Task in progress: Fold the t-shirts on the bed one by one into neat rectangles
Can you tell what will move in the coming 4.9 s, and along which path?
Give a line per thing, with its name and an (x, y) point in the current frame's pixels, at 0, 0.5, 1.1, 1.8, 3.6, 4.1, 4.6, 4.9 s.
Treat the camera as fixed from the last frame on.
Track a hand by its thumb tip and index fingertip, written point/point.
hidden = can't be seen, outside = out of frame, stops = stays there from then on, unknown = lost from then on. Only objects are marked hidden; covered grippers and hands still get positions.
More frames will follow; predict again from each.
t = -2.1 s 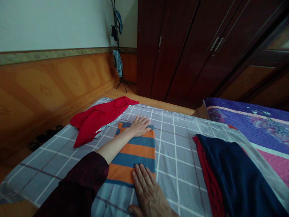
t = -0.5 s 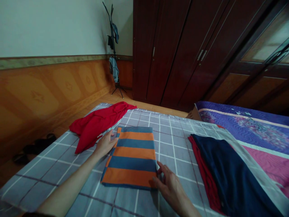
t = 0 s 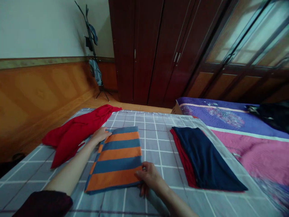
orange and blue striped t-shirt: (118, 158) (148, 175) (195, 185) (233, 160) (209, 144) (165, 123) stops
red t-shirt with printed graphic: (78, 131) (78, 131) (78, 131) (78, 131) (78, 131) (78, 131) (81, 126) (80, 125)
left hand: (112, 133)/(109, 131) (130, 146)/(128, 141) (146, 158)/(148, 156) (195, 130)/(194, 127) (200, 151)/(195, 138) (162, 143)/(161, 129) (90, 133)/(90, 127) (85, 129)/(87, 130)
right hand: (134, 173)/(135, 172) (169, 191)/(164, 192) (214, 206)/(190, 191) (263, 179)/(255, 182) unknown

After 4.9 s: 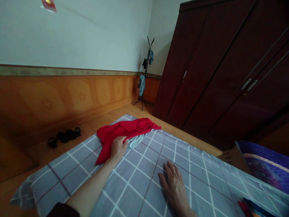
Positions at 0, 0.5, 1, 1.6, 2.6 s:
red t-shirt with printed graphic: (123, 131) (133, 127) (170, 151) (166, 168) (181, 182)
left hand: (127, 139)/(127, 140) (126, 135)/(127, 141) (170, 194)/(175, 189) (132, 146)/(133, 147) (153, 180)/(151, 156)
right hand: (162, 174)/(164, 166) (163, 173)/(163, 166) (168, 169)/(161, 171) (176, 169)/(173, 164) unknown

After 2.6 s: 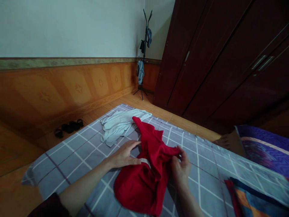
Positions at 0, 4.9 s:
red t-shirt with printed graphic: (147, 169) (162, 189)
left hand: (141, 163)/(142, 142) (123, 161)/(126, 163)

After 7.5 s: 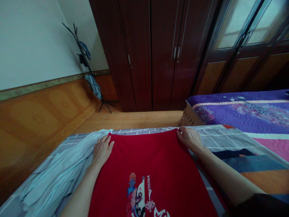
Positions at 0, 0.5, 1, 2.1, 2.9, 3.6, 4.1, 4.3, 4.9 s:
red t-shirt with printed graphic: (144, 190) (145, 188) (145, 190) (145, 192) (144, 195) (141, 204) (140, 215) outside outside
left hand: (112, 141)/(111, 137) (135, 151)/(134, 137) (119, 146)/(116, 137) (139, 153)/(139, 140) (126, 167)/(125, 151) (95, 189)/(97, 173) (110, 210)/(116, 184) (107, 203)/(112, 180) (100, 212)/(103, 185)
right hand: (177, 131)/(180, 134) (160, 146)/(158, 134) (163, 140)/(169, 129) (152, 153)/(151, 139) (160, 140)/(164, 130) (161, 138)/(163, 130) outside/(121, 193) (166, 175)/(173, 157) outside/(153, 204)

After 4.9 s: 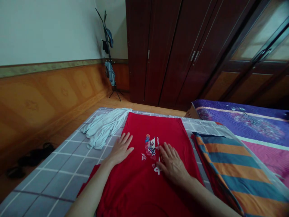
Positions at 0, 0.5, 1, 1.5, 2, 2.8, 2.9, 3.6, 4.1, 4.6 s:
left hand: (130, 146)/(131, 136) (103, 169)/(102, 161) (90, 179)/(87, 183) (83, 180)/(81, 172) (81, 195)/(75, 201) (119, 203)/(117, 180) outside/(114, 192) outside/(119, 208) outside (120, 155)/(121, 156)
right hand: (158, 162)/(161, 148) (133, 186)/(131, 163) outside/(106, 196) outside outside (128, 164)/(126, 156) (130, 166)/(127, 156) (134, 165)/(128, 163) (134, 167)/(129, 166) outside

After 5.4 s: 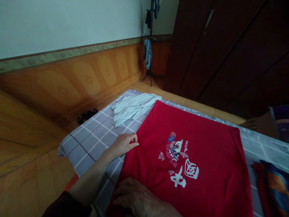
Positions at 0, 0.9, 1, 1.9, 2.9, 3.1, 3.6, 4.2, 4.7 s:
red t-shirt with printed graphic: (178, 157) (179, 157) (179, 156) (179, 157) (180, 157) (179, 158) (178, 166) (174, 171) (177, 179)
left hand: (138, 143)/(136, 144) (142, 147)/(148, 149) (144, 159)/(149, 163) (154, 148)/(155, 132) (154, 154)/(158, 137) (154, 154)/(158, 138) (151, 154)/(155, 139) outside outside
right hand: outside/(107, 212) outside/(105, 211) outside/(106, 212) (120, 211)/(116, 182) outside/(120, 174) outside/(123, 173) outside/(134, 203) outside outside

